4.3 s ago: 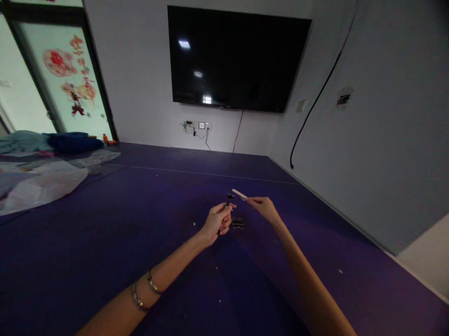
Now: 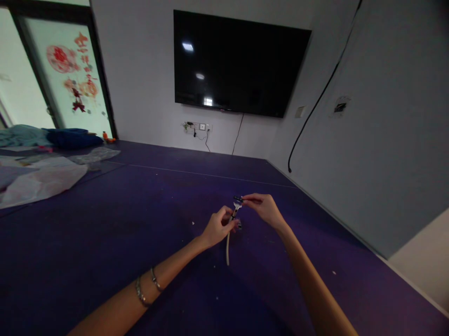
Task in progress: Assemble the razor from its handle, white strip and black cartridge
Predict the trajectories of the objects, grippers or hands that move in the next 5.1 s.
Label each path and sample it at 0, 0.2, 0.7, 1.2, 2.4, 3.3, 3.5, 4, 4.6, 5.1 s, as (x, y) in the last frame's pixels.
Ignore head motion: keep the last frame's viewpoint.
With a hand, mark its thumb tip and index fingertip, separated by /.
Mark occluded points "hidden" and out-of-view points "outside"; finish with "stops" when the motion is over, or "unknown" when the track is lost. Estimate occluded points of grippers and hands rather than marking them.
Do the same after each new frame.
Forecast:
black and silver razor handle: (233, 216) (232, 216) (232, 216) (231, 217) (231, 215) (221, 205) (223, 205) (222, 226) (221, 233) (220, 234)
black razor cartridge: (238, 199) (235, 198) (234, 199) (233, 200) (233, 199) (223, 184) (227, 185) (222, 212) (221, 217) (221, 218)
left hand: (238, 220)/(233, 218) (239, 221)/(233, 218) (238, 220)/(232, 218) (238, 220)/(231, 218) (237, 215)/(230, 214) (222, 195)/(227, 197) (224, 195)/(229, 199) (205, 194)/(207, 194) (207, 194)/(209, 194) (202, 205)/(203, 201)
right hand: (243, 202)/(241, 200) (241, 202)/(239, 199) (241, 203)/(237, 201) (240, 203)/(236, 201) (241, 200)/(236, 200) (223, 210)/(224, 219) (219, 211)/(224, 222) (223, 228)/(226, 237) (221, 234)/(222, 239) (243, 210)/(241, 211)

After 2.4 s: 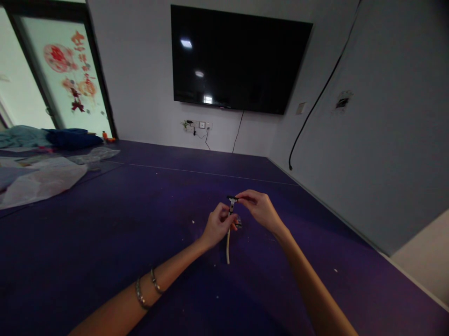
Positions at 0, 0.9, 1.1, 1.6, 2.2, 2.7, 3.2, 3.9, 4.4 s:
black and silver razor handle: (230, 214) (220, 203) (222, 204) (221, 225) (220, 232) stops
black razor cartridge: (232, 198) (223, 183) (227, 184) (222, 211) (221, 216) stops
left hand: (236, 214)/(230, 213) (222, 194)/(226, 196) (224, 194)/(229, 197) (204, 193)/(206, 193) (207, 193)/(209, 193) (202, 204)/(203, 200) (197, 207)/(198, 202) stops
right hand: (240, 199)/(235, 199) (223, 209)/(224, 218) (219, 210)/(223, 221) (222, 226)/(226, 236) (221, 232)/(222, 238) (243, 208)/(241, 209) (249, 199)/(244, 196) (245, 198)/(241, 198) (241, 198)/(237, 196)

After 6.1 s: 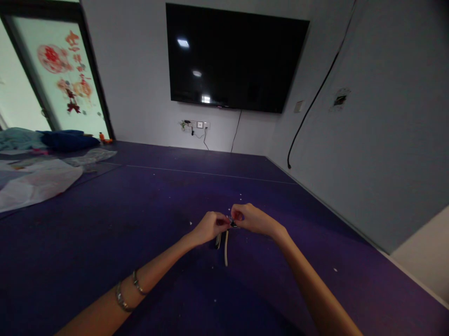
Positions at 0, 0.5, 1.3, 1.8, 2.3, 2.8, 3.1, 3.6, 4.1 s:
black razor cartridge: (232, 222) (230, 212) (235, 209) (237, 217) (238, 217) (237, 218) (237, 219) (237, 220) hidden
left hand: (231, 226)/(232, 227) (228, 217)/(229, 222) (220, 213)/(222, 210) (234, 226)/(235, 218) (233, 227)/(234, 220) (234, 228)/(233, 223) (234, 227)/(233, 223) (234, 227)/(234, 223) (234, 227)/(236, 219)
right hand: (238, 222)/(234, 221) (233, 213)/(230, 212) (240, 209)/(237, 209) (242, 218)/(237, 217) (241, 218)/(237, 218) (240, 220)/(236, 220) (240, 220)/(236, 221) (241, 220)/(236, 221) (249, 215)/(245, 214)

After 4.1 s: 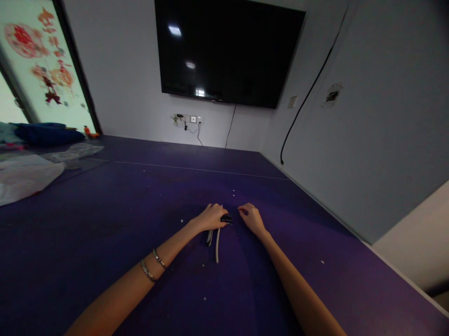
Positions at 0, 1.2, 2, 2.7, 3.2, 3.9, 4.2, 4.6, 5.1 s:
black and silver razor handle: (210, 234) (210, 234) (209, 235) (213, 222) (222, 218) (276, 230) (274, 230) (273, 229) hidden
curved white strip: (217, 240) (217, 240) (217, 240) (217, 240) (217, 240) (219, 237) (219, 238) (218, 240) (234, 238)
black razor cartridge: hidden (212, 214) (214, 214) (214, 207) (226, 200) (271, 212) (266, 213) (265, 214) hidden
left hand: (226, 224)/(228, 216) (198, 209)/(197, 202) (215, 223)/(207, 223) (215, 227)/(213, 226) (226, 221)/(221, 225) (220, 234)/(214, 237) (219, 234)/(215, 236) (218, 234)/(215, 237) (230, 228)/(227, 232)
right hand: (241, 211)/(237, 210) (242, 211)/(239, 207) (242, 211)/(239, 206) (228, 211)/(227, 207) (222, 211)/(223, 210) (274, 223)/(274, 226) (272, 224)/(272, 226) (271, 223)/(270, 224) (247, 214)/(246, 212)

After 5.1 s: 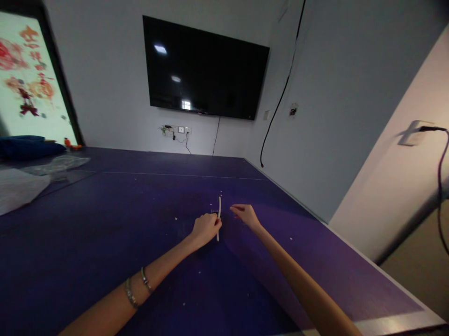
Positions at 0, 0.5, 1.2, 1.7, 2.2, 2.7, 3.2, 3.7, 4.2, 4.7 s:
curved white strip: (219, 218) (238, 217) (266, 220) (264, 219) stops
clear cartridge case: (216, 214) (216, 214) (216, 214) (215, 215) (216, 215) (233, 217) (254, 212) (269, 215) (269, 215) hidden
left hand: (218, 220)/(216, 225) (231, 219)/(225, 222) (211, 214)/(210, 218) (213, 220)/(212, 211) (214, 219)/(215, 211) (232, 225)/(231, 212) (229, 220)/(226, 210) (222, 222)/(220, 215) (221, 223)/(220, 216) unknown
right hand: (232, 208)/(232, 207) (233, 205)/(232, 208) (261, 213)/(262, 214) (258, 214)/(260, 216) (263, 208)/(261, 210) (240, 229)/(234, 211) (257, 218)/(251, 208) (275, 220)/(266, 211) (273, 215)/(267, 209) (264, 221)/(264, 223)

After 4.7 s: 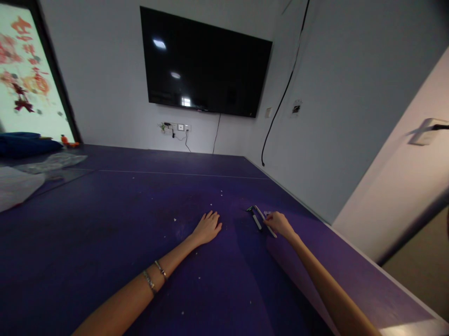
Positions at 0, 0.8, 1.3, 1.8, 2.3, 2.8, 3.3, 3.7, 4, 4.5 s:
right hand: (266, 222)/(266, 224) (257, 213)/(256, 216) (225, 219)/(226, 212) (224, 219)/(225, 214) (225, 220)/(225, 214) (225, 220)/(225, 214) (244, 212)/(242, 211) (260, 223)/(259, 225) stops

